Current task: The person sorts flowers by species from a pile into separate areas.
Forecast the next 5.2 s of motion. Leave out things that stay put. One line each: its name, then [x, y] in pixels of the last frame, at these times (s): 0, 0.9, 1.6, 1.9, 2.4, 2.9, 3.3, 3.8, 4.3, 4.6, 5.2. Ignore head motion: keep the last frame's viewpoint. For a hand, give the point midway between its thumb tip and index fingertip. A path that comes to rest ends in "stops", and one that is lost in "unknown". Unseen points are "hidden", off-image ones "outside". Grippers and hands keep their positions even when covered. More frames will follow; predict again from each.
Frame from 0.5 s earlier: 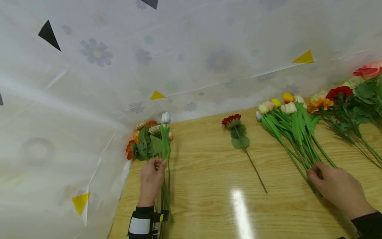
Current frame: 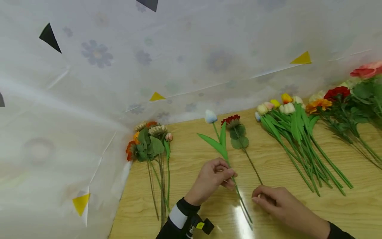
pale blue tulip: [225, 154] [279, 136] [292, 137] stops
orange sunflower: [156, 147] [156, 147] [158, 150] [156, 149] [151, 148] [145, 154] [142, 148] [180, 147] [218, 145] [230, 149] [219, 153]
cream sunflower: [163, 165] [163, 165] [163, 165] [163, 165] [163, 165] [163, 165] [163, 165] [163, 165] [163, 165] [163, 165] [179, 164]
left hand: [232, 170] [202, 170] [166, 187] [163, 180] [160, 170] [147, 165] [152, 162] [187, 157] [225, 154] [221, 159] [183, 180]
right hand: [257, 197] [291, 177] [315, 175] [314, 176] [312, 176] [310, 177] [310, 176] [272, 182] [243, 199] [248, 191] [259, 197]

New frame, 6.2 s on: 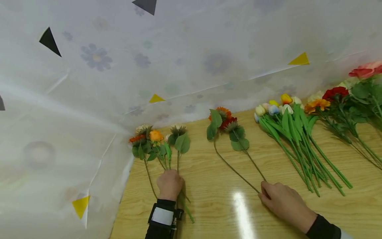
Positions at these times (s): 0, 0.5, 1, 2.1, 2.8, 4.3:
cream sunflower: [178, 163] [186, 160] [197, 149] [233, 152] [222, 162] [222, 162]
orange rose: [162, 163] [162, 163] [162, 163] [162, 163] [161, 167] [215, 163]
left hand: [178, 180] [187, 169] [204, 157] [208, 170] [167, 181] [226, 186]
right hand: [264, 198] [262, 195] [246, 197] [246, 198] [248, 198] [237, 209]

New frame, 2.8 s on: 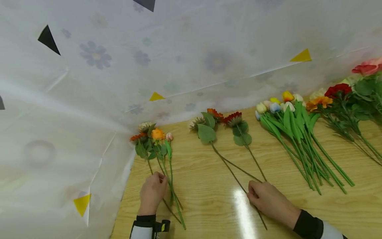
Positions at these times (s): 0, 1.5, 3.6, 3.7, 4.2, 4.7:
orange rose: [161, 166] [216, 161] [363, 121] stops
cream sunflower: [157, 152] [157, 152] [158, 133] [164, 134] [216, 129] [233, 143]
left hand: [167, 179] [227, 184] [187, 174] [197, 174] [242, 178] [210, 173]
right hand: [249, 196] [238, 207] [330, 166] [311, 170] [246, 198] [251, 199]

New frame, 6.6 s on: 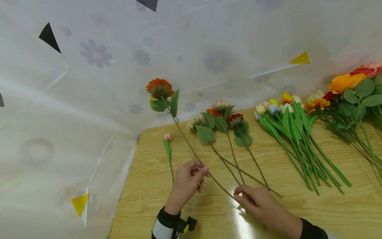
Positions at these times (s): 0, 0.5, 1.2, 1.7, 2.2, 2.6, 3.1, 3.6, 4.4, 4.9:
orange sunflower: [187, 141] [215, 137] [226, 147] [220, 155] stops
pink tulip: [171, 163] [171, 163] [171, 163] [171, 163] [172, 163] [202, 147] [237, 142] [291, 131] [287, 132] [289, 133]
left hand: [209, 170] [236, 175] [199, 174] [175, 189] [179, 183] [222, 178] [241, 175] [221, 180] [223, 180] unknown
right hand: [237, 199] [241, 197] [249, 197] [247, 196] [244, 196] [236, 197] [254, 186] [304, 171] [305, 176] unknown

